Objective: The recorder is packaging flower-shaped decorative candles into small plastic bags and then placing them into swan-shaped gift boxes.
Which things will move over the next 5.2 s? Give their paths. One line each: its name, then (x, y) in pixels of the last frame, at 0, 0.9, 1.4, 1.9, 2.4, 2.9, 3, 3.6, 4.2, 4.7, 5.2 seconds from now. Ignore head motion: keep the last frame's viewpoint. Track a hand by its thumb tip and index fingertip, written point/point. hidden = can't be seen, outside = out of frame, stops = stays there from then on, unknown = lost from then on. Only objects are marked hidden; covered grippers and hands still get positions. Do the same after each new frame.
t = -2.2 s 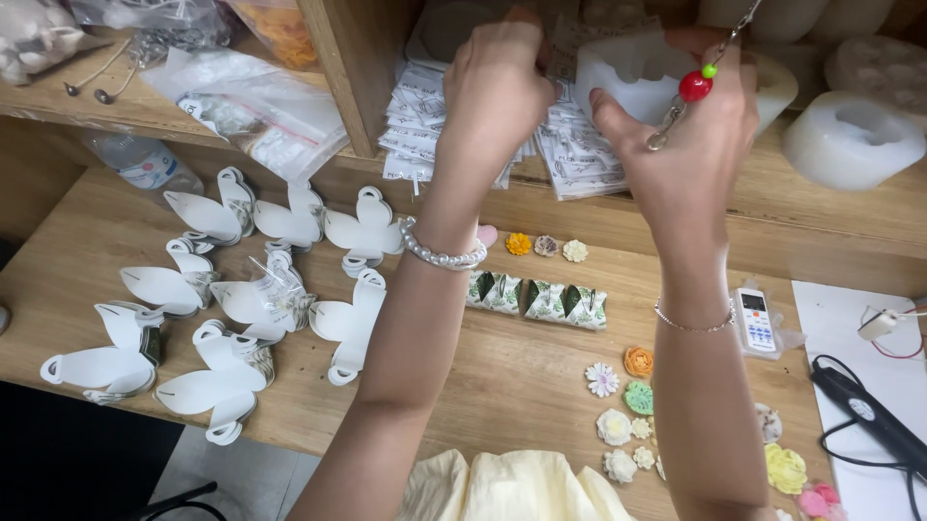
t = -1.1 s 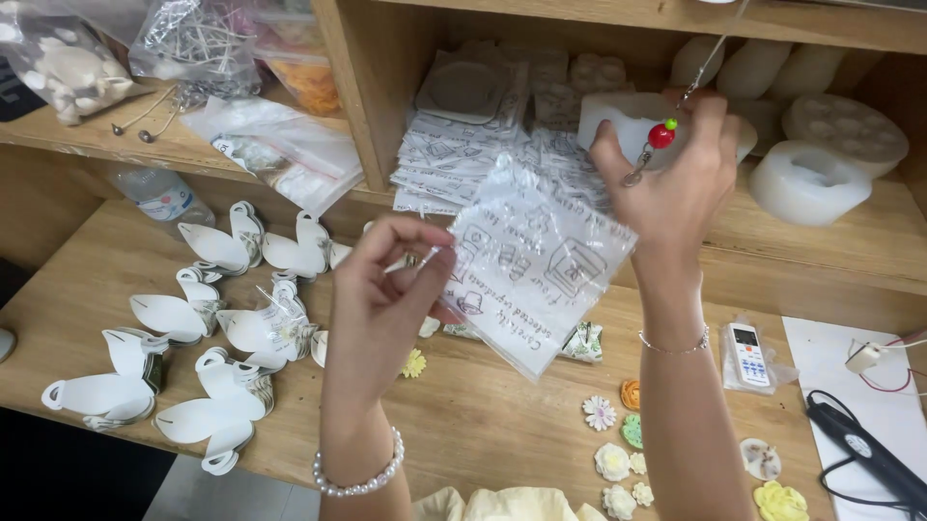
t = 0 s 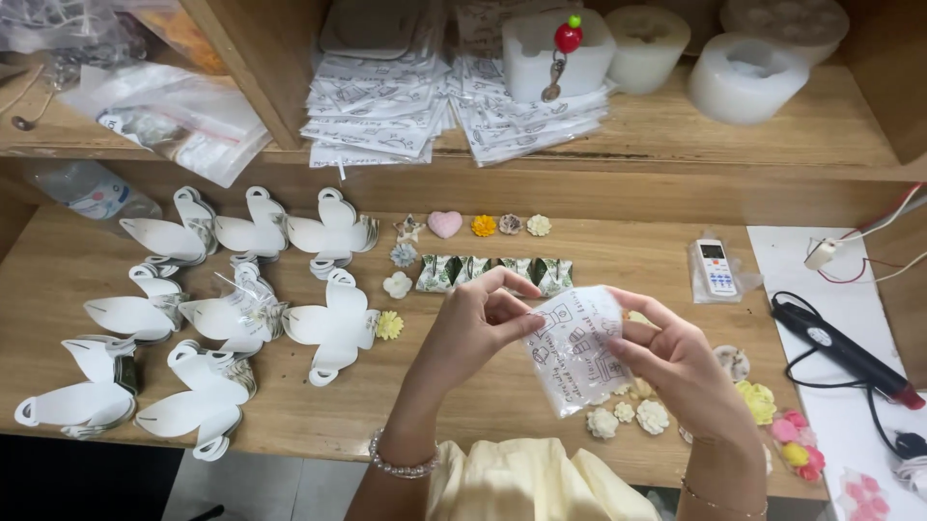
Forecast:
small printed plastic bag: (579, 347) (599, 287) (568, 337) (572, 342) (561, 300) (547, 337) (564, 314) (524, 353) (536, 365) (541, 389) (511, 383)
left hand: (544, 320)/(537, 296) (552, 296)/(555, 268) (564, 328)/(573, 292) (565, 341)/(577, 311) (536, 286)/(507, 240) (539, 310)/(531, 306) (539, 308)/(528, 312) (521, 320)/(511, 328) (530, 446)/(554, 319) (546, 438)/(561, 349) (542, 425)/(493, 324)
right hand: (616, 339)/(602, 300) (624, 321)/(635, 300) (565, 310)/(575, 282) (609, 281)/(610, 286) (612, 264)/(604, 270) (567, 324)/(572, 312) (549, 338)/(550, 324) (521, 368)/(528, 358) (520, 427)/(515, 411) (611, 386)/(601, 372) (656, 322)/(669, 303)

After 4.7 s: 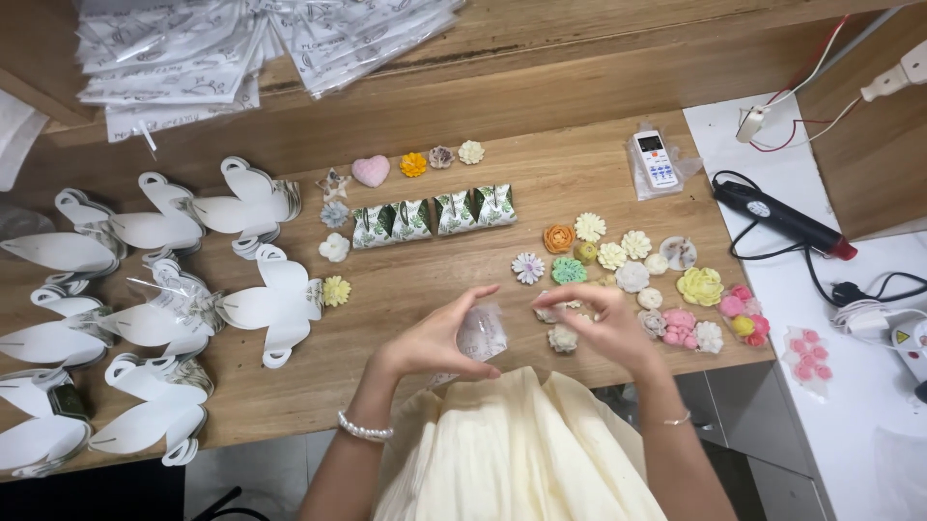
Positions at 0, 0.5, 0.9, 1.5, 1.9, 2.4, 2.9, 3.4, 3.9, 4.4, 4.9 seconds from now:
small printed plastic bag: (481, 334) (450, 335) (458, 334) (476, 327) (467, 297) (465, 242) (479, 255) (495, 252) (499, 271) (472, 253) (460, 236)
pale yellow flower candle: (589, 227) (589, 227) (599, 223) (589, 221) (559, 206) (502, 232) (469, 266) (470, 257) (461, 289) (450, 254) (425, 259)
left hand: (491, 383)/(496, 287) (488, 369)/(420, 279) (494, 361)/(420, 282) (506, 358)/(440, 273) (507, 333)/(436, 249) (510, 282)/(433, 178) (503, 297)/(465, 178) (509, 300)/(471, 184) (518, 310)/(483, 181) (458, 257)/(464, 235) (449, 249)/(449, 232)
right hand: (552, 314)/(540, 302) (605, 230)/(615, 207) (587, 244)/(604, 213) (588, 231)/(585, 214) (557, 213)/(564, 199) (545, 200)/(541, 170) (523, 232)/(531, 220) (517, 240)/(536, 245) (501, 258)/(497, 243) (502, 242)/(502, 234) (525, 224)/(530, 191)

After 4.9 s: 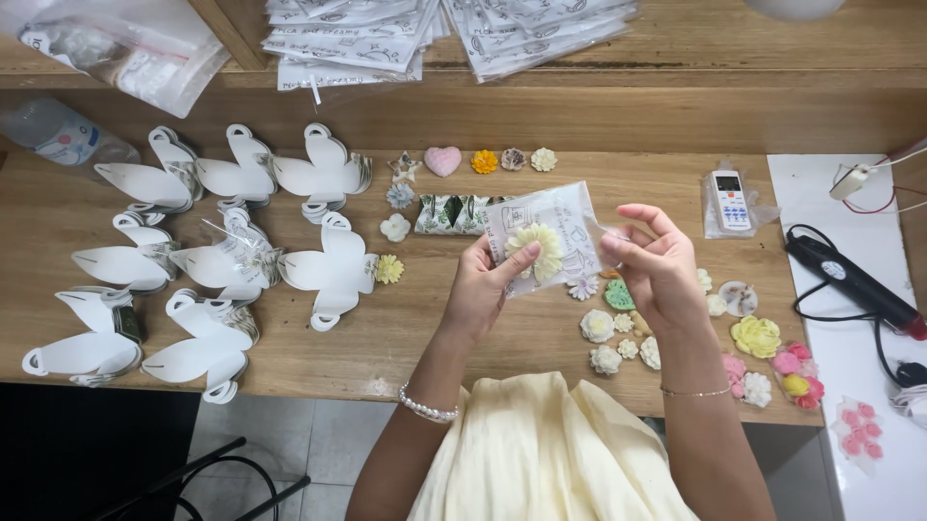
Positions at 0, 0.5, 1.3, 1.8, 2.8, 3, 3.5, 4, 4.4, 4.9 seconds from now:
small printed plastic bag: (545, 239) (552, 251) (577, 236) (550, 256) (544, 229) (551, 260) (546, 266) (516, 272) (545, 264) (544, 274)
pale yellow flower candle: (535, 252) (542, 266) (580, 262) (550, 274) (560, 275) (562, 275) (551, 281) (530, 284) (555, 282) (549, 292)
left hand: (534, 249)/(534, 233) (540, 264)/(541, 243) (570, 237)/(537, 146) (536, 237)/(533, 216) (528, 222)/(521, 223) (528, 215)/(526, 230) (530, 222)/(527, 235) (483, 238)/(491, 250) (315, 255)/(322, 251) (299, 254)/(282, 241)
right hand: (615, 241)/(624, 210) (644, 214)/(642, 205) (615, 228)/(628, 185) (588, 249)/(596, 219) (581, 229)/(581, 226) (591, 217)/(589, 216) (557, 232)/(550, 223) (544, 222)/(537, 232) (568, 229)/(561, 241) (562, 242)/(554, 251)

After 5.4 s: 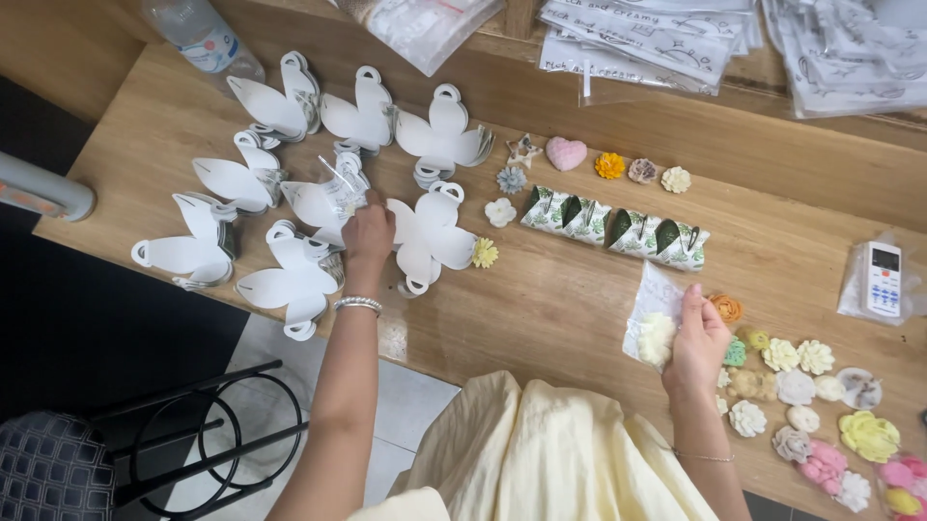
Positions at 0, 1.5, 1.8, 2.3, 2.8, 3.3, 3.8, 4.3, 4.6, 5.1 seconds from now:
small printed plastic bag: (653, 316) (719, 344) (721, 343) (675, 332) (632, 308) (596, 332) (598, 331) stops
pale yellow flower candle: (656, 339) (715, 358) (722, 357) (678, 336) (633, 310) (601, 327) (601, 323) (609, 327) stops
white and green folding gift box: (430, 236) (650, 363) (650, 363) (650, 363) (650, 363) (619, 333) (622, 332) (631, 334) (640, 340) (628, 334)
left hand: (388, 210)/(378, 208) (709, 370)/(721, 303) (710, 355)/(712, 298) (674, 331)/(655, 304) (632, 304)/(609, 303) (566, 320)/(541, 285) (560, 317)/(562, 303) (593, 333)/(585, 316) (584, 335)/(574, 305) (596, 376)/(577, 387)
right hand: (698, 290)/(677, 304) (741, 356)/(734, 315) (762, 348)/(756, 310) (706, 338)/(698, 328) (650, 307)/(649, 299) (601, 322)/(611, 302) (603, 323)/(609, 306) (606, 330)/(611, 320) (697, 352)/(706, 345) (619, 293)/(630, 275)

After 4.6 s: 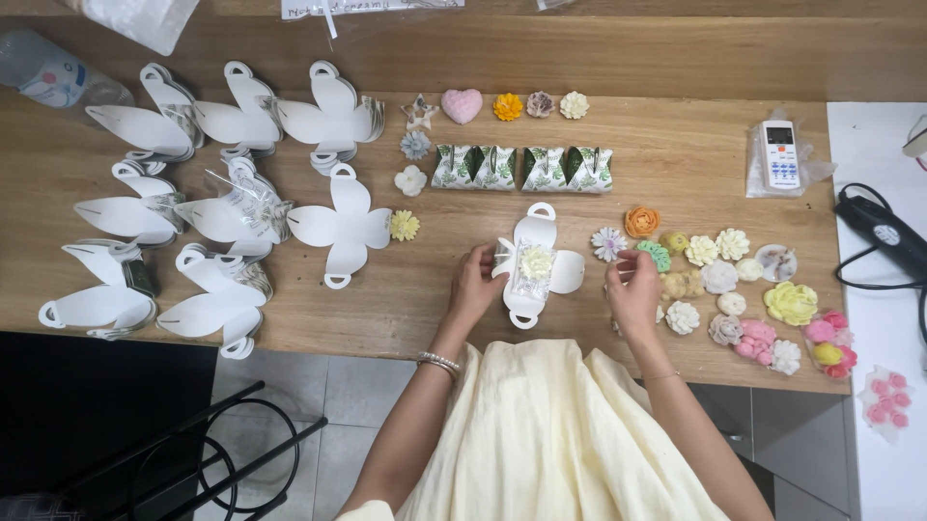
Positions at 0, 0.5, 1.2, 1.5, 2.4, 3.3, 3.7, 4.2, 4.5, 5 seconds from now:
white and green folding gift box: (533, 269) (530, 265) (521, 256) (521, 255) (515, 251) (529, 260) (535, 259) (539, 255) (545, 253) (550, 254)
left hand: (509, 274)/(494, 247) (532, 311)/(520, 325) (519, 258)/(513, 264) (529, 253)/(516, 259) (500, 230)/(497, 206) (523, 241)/(517, 238) (530, 240)/(526, 237) (521, 241)/(527, 236) (523, 243)/(530, 238) (538, 248)/(541, 238)
right hand: (613, 265)/(621, 257) (537, 225)/(547, 205) (538, 268)/(536, 257) (535, 270)/(534, 256) (538, 247)/(538, 243) (542, 247)/(540, 241) (544, 246)/(544, 239) (545, 239)/(544, 240) (554, 244)/(548, 241) (554, 243)/(551, 246)

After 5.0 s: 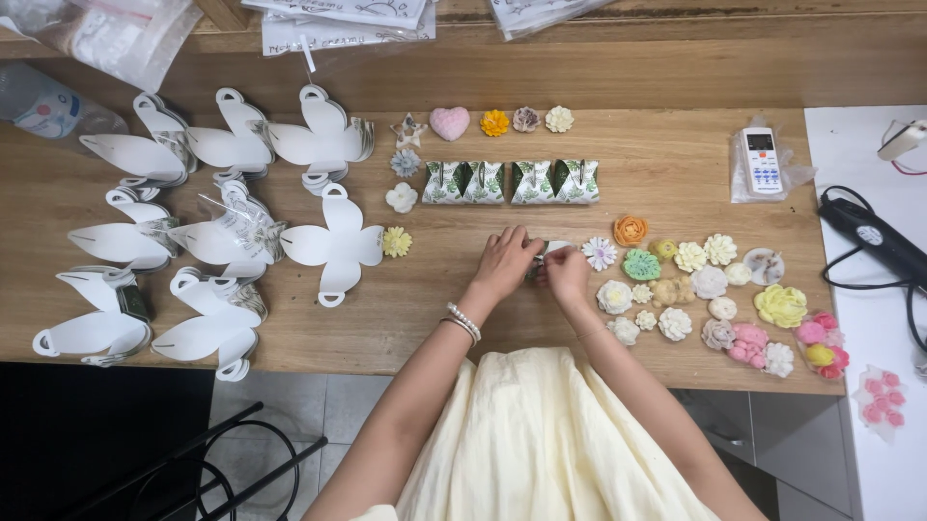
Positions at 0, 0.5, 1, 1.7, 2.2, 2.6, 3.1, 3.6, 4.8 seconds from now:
white and green folding gift box: (540, 260) (536, 262) (529, 258) (530, 258) (523, 262) (522, 264) (519, 264) (515, 261) (641, 167)
left hand: (531, 258)/(534, 248) (522, 261)/(521, 245) (522, 257)/(521, 249) (521, 256)/(520, 247) (525, 254)/(519, 249) (514, 252)/(506, 244) (513, 256)/(506, 251) (523, 267)/(517, 255) (435, 316)/(434, 311)
right hand: (548, 254)/(545, 257) (562, 259)/(572, 257) (532, 258)/(537, 250) (534, 255)/(532, 247) (529, 260)/(530, 252) (531, 259)/(531, 255) (520, 265)/(524, 252) (533, 269)/(527, 254) (656, 164)/(659, 157)

